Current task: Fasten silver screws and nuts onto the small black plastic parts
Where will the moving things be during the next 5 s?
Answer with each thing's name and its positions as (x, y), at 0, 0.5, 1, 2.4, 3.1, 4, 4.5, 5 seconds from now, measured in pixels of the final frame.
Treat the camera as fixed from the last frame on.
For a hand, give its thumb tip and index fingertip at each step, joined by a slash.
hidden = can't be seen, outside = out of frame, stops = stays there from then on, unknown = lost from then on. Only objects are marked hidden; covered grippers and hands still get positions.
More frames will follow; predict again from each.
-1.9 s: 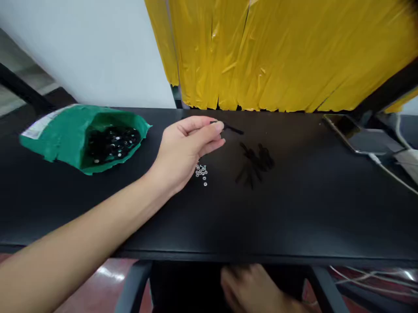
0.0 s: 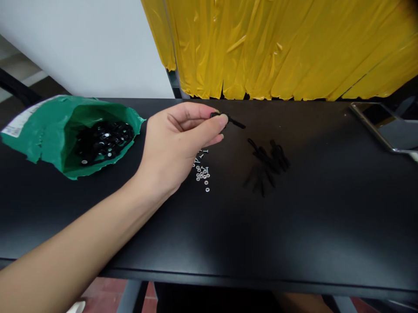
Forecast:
small black plastic part with thin arm: (228, 119) (232, 121) (246, 136) (255, 131) (255, 133) (256, 128) (251, 132) (248, 135)
left hand: (229, 122)/(221, 119) (237, 124)/(223, 122) (250, 143)/(247, 136) (254, 138)/(251, 136) (259, 136)/(248, 136) (262, 126)/(256, 140) (257, 127)/(250, 142) (256, 127)/(247, 137)

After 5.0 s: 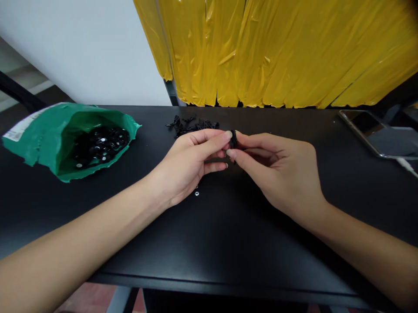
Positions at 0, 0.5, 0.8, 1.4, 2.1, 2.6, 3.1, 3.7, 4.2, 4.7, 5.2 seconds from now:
small black plastic part with thin arm: (233, 141) (234, 148) (235, 150) (236, 156) (238, 162) (238, 158) (238, 160) (242, 157) (243, 151) (246, 149) (245, 147)
left hand: (240, 133)/(233, 143) (242, 142)/(233, 148) (243, 142)/(236, 151) (247, 144)/(236, 159) (247, 152)/(240, 154) (243, 150)/(235, 150) (244, 150)/(238, 153) (252, 150)/(239, 151) (244, 147)/(238, 149) (247, 145)/(240, 146) (240, 142)/(236, 145)
right hand: (231, 154)/(228, 143) (226, 156)/(236, 149) (228, 161)/(243, 146) (239, 156)/(246, 147) (239, 154)/(246, 149) (239, 154)/(243, 144) (239, 157)/(243, 147) (244, 154)/(245, 142) (248, 148)/(248, 136) (251, 147)/(247, 133) (253, 141)/(243, 133)

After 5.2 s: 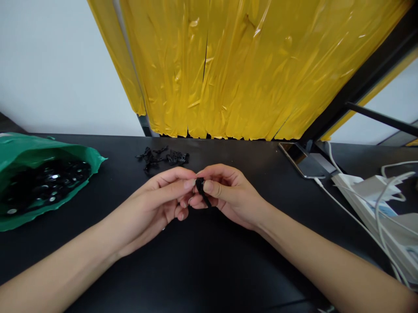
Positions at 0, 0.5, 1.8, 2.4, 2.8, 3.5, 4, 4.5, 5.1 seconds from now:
left hand: (197, 184)/(197, 183) (197, 181)/(200, 181) (200, 188)/(197, 186) (194, 186)/(201, 183) (193, 188)/(191, 187) (199, 189)/(194, 178) (192, 178)/(190, 196) (192, 172)/(192, 189) (195, 175)/(194, 191)
right hand: (203, 185)/(199, 177) (203, 185)/(200, 177) (202, 187)/(202, 175) (200, 180)/(200, 181) (195, 191)/(186, 186) (202, 191)/(204, 197) (197, 189)/(208, 203) stops

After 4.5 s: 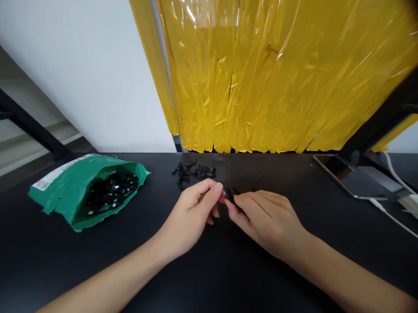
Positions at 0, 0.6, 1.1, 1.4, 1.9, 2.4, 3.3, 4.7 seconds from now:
left hand: (225, 186)/(224, 202) (227, 189)/(226, 204) (229, 189)/(234, 188) (230, 187)/(233, 195) (228, 187)/(229, 193) (224, 194)/(228, 198) (224, 197)/(230, 200) (232, 207)/(224, 206)
right hand: (229, 202)/(237, 215) (229, 203)/(238, 216) (232, 201)/(239, 214) (231, 204)/(237, 217) (232, 202)/(230, 209) (233, 202)/(231, 203) (232, 202)/(231, 208) (236, 201)/(228, 201)

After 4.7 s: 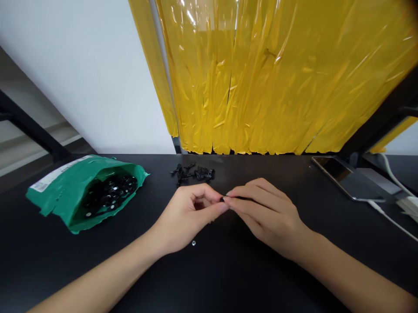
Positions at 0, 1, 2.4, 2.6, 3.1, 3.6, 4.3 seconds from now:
small black plastic part with thin arm: (222, 199) (226, 208) (238, 237) (232, 232) (240, 236) (231, 199) (223, 194)
left hand: (231, 209)/(223, 208) (234, 214)/(214, 217) (228, 247)/(231, 234) (226, 244)/(229, 235) (239, 241)/(233, 234) (224, 204)/(235, 207) (218, 200)/(225, 191)
right hand: (235, 204)/(227, 203) (226, 215)/(223, 210) (252, 232)/(236, 229) (244, 228)/(232, 225) (257, 236)/(238, 232) (238, 205)/(232, 206) (219, 197)/(220, 199)

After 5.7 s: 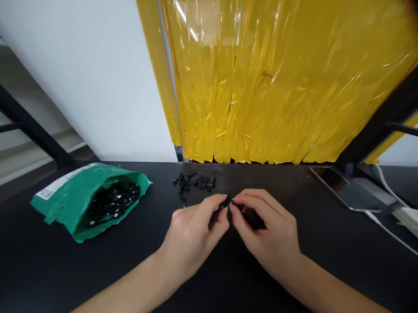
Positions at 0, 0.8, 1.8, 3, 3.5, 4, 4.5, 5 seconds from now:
small black plastic part with thin arm: (226, 203) (228, 205) (227, 203) (230, 211) (229, 211) (227, 204) (231, 204) (230, 199)
left hand: (222, 209)/(225, 200) (221, 211)/(227, 202) (225, 206)/(230, 202) (226, 214)/(227, 206) (227, 217)/(232, 215) (226, 206)/(234, 210) (231, 204)/(232, 212) (229, 199)/(230, 210)
right hand: (237, 207)/(232, 205) (231, 206)/(230, 215) (230, 208)/(223, 198) (236, 218)/(231, 213) (234, 218)/(230, 215) (231, 215)/(225, 205) (236, 208)/(231, 205) (235, 207)/(229, 203)

